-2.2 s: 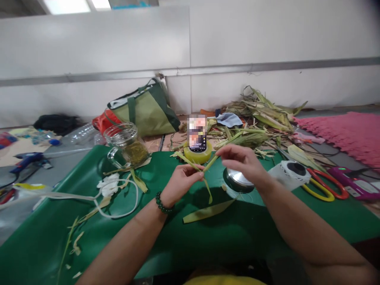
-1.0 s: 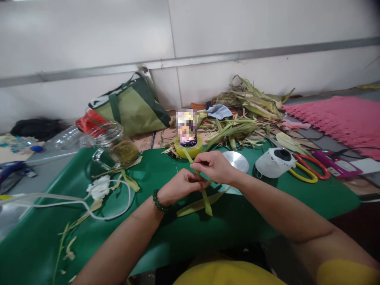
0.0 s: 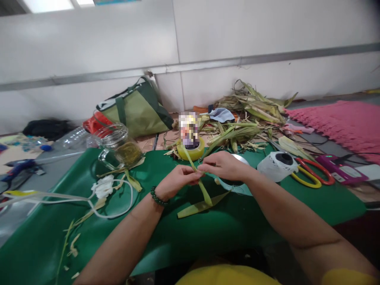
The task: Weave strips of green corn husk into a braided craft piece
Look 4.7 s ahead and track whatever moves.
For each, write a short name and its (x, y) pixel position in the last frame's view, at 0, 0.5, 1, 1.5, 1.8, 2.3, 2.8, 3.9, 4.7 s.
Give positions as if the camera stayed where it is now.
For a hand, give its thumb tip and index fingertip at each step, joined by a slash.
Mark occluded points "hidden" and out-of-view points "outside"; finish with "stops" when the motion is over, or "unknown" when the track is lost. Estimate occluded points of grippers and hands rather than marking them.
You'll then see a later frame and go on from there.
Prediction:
braided green corn husk piece: (198, 174) (198, 178) (197, 177) (188, 167) (190, 166) (189, 160) (187, 160) (190, 164) (201, 161)
left hand: (205, 174)/(201, 181) (205, 181)/(203, 189) (202, 173)/(202, 182) (195, 164)/(192, 167) (197, 163)/(194, 167) (192, 161)/(188, 158) (188, 156)/(188, 157) (196, 169)/(198, 163) (188, 164)/(184, 152)
right hand: (199, 168)/(208, 174) (203, 177)/(210, 181) (206, 169)/(210, 172) (202, 153)/(206, 163) (194, 172)/(200, 180) (190, 171)/(195, 174) (187, 172)/(192, 181) (203, 155)/(202, 161) (204, 150)/(207, 156)

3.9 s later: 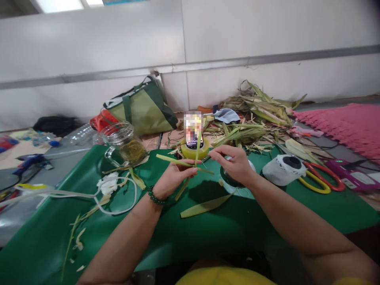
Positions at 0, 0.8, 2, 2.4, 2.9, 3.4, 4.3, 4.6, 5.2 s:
braided green corn husk piece: (195, 165) (205, 161) (203, 174) (197, 170) (191, 165) (190, 163) (196, 168) stops
left hand: (201, 169)/(202, 163) (193, 164)/(189, 152) (211, 173)/(210, 181) unknown
right hand: (208, 156)/(207, 162) (209, 150)/(212, 157) (205, 153)/(209, 157) (193, 173)/(197, 170) (200, 168)/(196, 169) (197, 174)/(195, 174) (198, 166)/(203, 171) (198, 164)/(206, 171) (196, 172)/(199, 175)

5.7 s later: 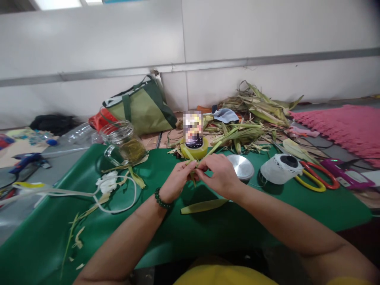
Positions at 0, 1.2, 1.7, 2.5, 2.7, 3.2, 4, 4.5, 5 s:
braided green corn husk piece: (195, 165) (194, 162) (196, 161) (199, 163) (198, 164) (200, 164) (201, 167) (201, 164) (206, 174)
left hand: (200, 160)/(200, 173) (200, 167)/(194, 161) (201, 166)/(194, 163) (206, 170)/(197, 167) (205, 170)/(195, 168) (204, 171)/(198, 171) (205, 176)/(203, 172) (208, 172)/(206, 175) (212, 189)/(202, 192)
right hand: (198, 168)/(201, 172) (201, 165)/(207, 169) (203, 166)/(206, 170) (199, 167)/(205, 167) (199, 166)/(206, 167) (198, 165)/(202, 165) (196, 165)/(200, 156) (199, 166)/(200, 157) (201, 163)/(205, 168)

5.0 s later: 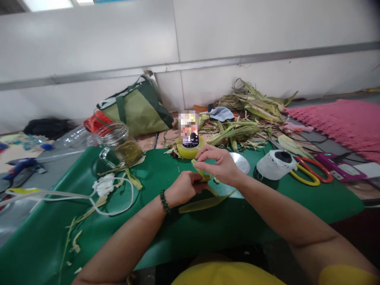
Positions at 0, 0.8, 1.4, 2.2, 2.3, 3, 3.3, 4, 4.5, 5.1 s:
braided green corn husk piece: (201, 173) (196, 170) (199, 173) (194, 162) (193, 161) (193, 167) (196, 170) (201, 167) stops
left hand: (208, 187)/(198, 191) (205, 174)/(195, 183) (211, 182)/(206, 188) (199, 161)/(199, 165) (198, 161)/(198, 166) (196, 165)/(193, 178) (204, 174)/(198, 186) (201, 173)/(195, 168) (200, 175)/(197, 175) (200, 179)/(193, 175)
right hand: (195, 162)/(199, 167) (199, 157)/(206, 160) (195, 170)/(199, 173) (198, 160)/(211, 171) (196, 167)/(208, 175) (204, 165)/(214, 171) (196, 169)/(199, 167) (199, 174)/(197, 162) (202, 175)/(203, 172) (201, 169)/(206, 168)

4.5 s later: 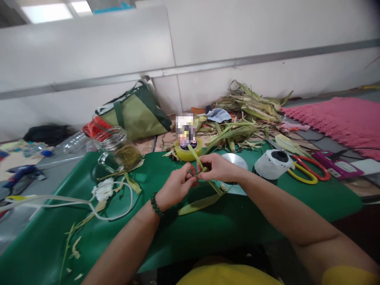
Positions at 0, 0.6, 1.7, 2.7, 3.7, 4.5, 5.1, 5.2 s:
braided green corn husk piece: (201, 169) (200, 167) (195, 174) (189, 165) (188, 165) (191, 171) (198, 172) (196, 170)
left hand: (198, 177)/(195, 177) (198, 181)/(191, 177) (200, 172)/(196, 180) (194, 165)/(190, 163) (190, 166)/(187, 160) (196, 169)/(193, 170) (203, 179)/(206, 183) (204, 180)/(206, 186)
right hand: (200, 176)/(201, 174) (199, 171)/(204, 169) (200, 172)/(206, 167) (192, 174)/(201, 182) (195, 170)/(205, 177) (196, 158)/(201, 161) (193, 169)/(200, 175) (192, 170)/(199, 177)

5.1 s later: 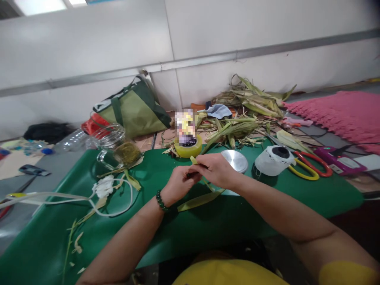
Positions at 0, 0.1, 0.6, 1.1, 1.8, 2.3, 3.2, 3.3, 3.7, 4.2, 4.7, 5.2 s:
braided green corn husk piece: (197, 169) (195, 167) (195, 168) (194, 169) (185, 152) (189, 153) (189, 157) (188, 157) (188, 154) (189, 156) (196, 158) (199, 167)
flat green corn husk strip: (201, 200) (201, 200) (201, 200) (200, 212) (191, 163) (180, 153) (180, 155) (179, 155) (192, 164) (194, 163) (201, 166) (206, 169)
left hand: (202, 176)/(205, 180) (204, 177)/(205, 182) (201, 167)/(201, 175) (198, 168)/(196, 172) (188, 145)/(190, 150) (193, 151)/(190, 149) (193, 153)/(190, 151) (192, 152)/(191, 151) (182, 144)/(192, 152) (194, 155)/(192, 156) (202, 163)/(200, 164) (201, 168)/(204, 173)
right hand: (193, 166)/(199, 172) (192, 166)/(199, 174) (195, 162)/(194, 163) (201, 160)/(201, 164) (201, 173)/(201, 170) (187, 164)/(192, 176) (185, 168)/(190, 180) (185, 168)/(190, 180) (192, 152)/(196, 158) (196, 157)/(201, 165) (200, 150)/(202, 154) (204, 152)/(206, 154)

